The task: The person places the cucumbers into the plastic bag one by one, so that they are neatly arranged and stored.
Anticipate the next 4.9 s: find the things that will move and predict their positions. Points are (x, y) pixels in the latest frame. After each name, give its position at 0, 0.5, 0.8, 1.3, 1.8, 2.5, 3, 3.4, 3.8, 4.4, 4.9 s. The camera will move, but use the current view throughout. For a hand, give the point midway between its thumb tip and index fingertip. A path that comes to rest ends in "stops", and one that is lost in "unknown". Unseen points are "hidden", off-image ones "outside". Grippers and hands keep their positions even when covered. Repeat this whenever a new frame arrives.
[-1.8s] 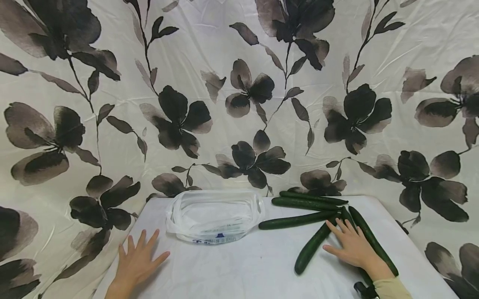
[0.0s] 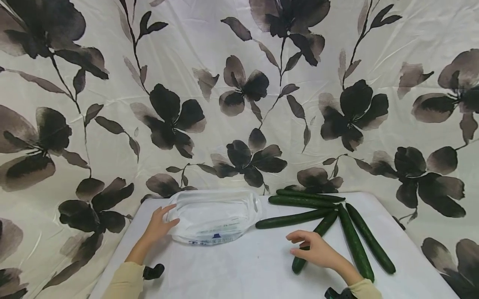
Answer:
green cucumber: (313, 240) (313, 240) (313, 240) (313, 240) (314, 239) (295, 247) (272, 237) (247, 227) (229, 217) (215, 200) (203, 197)
left hand: (171, 211) (174, 213) (174, 213) (175, 213) (176, 219) (176, 222) (175, 222) (175, 221) (174, 222) (177, 220) (173, 217)
right hand: (281, 241) (288, 234) (295, 230) (306, 232) (306, 233) (284, 243) (264, 235) (242, 226) (226, 217) (211, 200) (199, 197)

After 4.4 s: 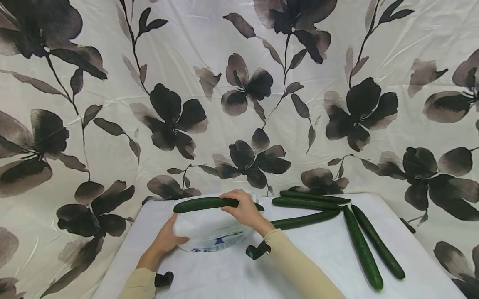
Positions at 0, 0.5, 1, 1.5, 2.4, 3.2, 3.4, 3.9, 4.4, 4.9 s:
green cucumber: (218, 203) (205, 200) (210, 203) (214, 204) (217, 207) (218, 210) stops
right hand: (214, 202) (201, 199) (204, 202) (209, 203) (210, 206) (210, 209) (210, 209) (211, 208) (220, 206) (238, 204)

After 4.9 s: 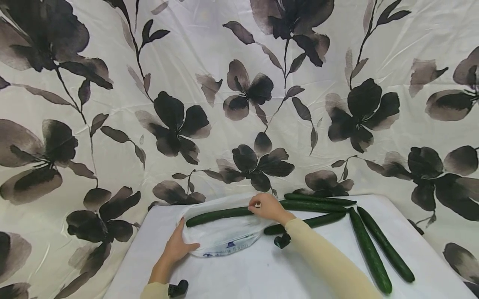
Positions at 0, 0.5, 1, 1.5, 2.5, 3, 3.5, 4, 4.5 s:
green cucumber: (305, 223) (305, 223) (305, 223) (306, 225) (307, 229) (308, 232) (296, 232) (271, 231) (248, 231)
right hand: (242, 207) (271, 212) (291, 219) (299, 220) (298, 228) (300, 230) (293, 230) (270, 229) (250, 229)

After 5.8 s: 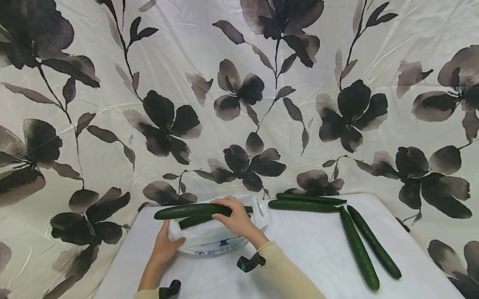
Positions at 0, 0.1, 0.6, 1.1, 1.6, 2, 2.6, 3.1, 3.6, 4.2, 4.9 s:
green cucumber: (202, 210) (202, 209) (206, 209) (209, 210) (212, 214) (214, 215) (214, 217) (215, 219) stops
left hand: (172, 222) (172, 222) (172, 223) (173, 230) stops
right hand: (206, 208) (205, 208) (206, 208) (207, 208) (209, 211) (211, 213) (211, 214) (210, 217) stops

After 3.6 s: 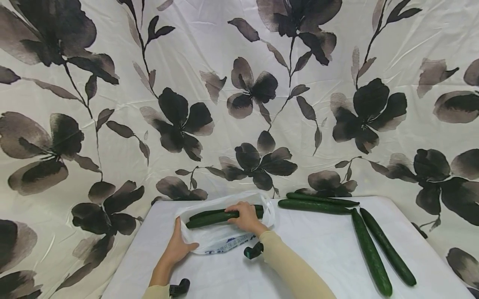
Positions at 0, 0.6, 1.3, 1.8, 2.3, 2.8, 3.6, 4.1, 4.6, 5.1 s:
right hand: (220, 215) (219, 216) (221, 216) (223, 215) (223, 218) (225, 220) (248, 213) (265, 204) (277, 204) (294, 203)

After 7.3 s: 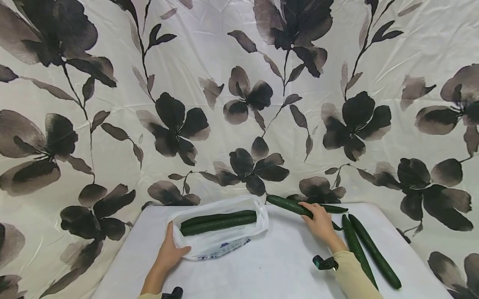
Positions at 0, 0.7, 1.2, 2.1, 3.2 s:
green cucumber: (303, 211) (269, 207) (242, 213) (212, 224) (219, 229)
right hand: (292, 208) (259, 206) (234, 212) (205, 223) (212, 228)

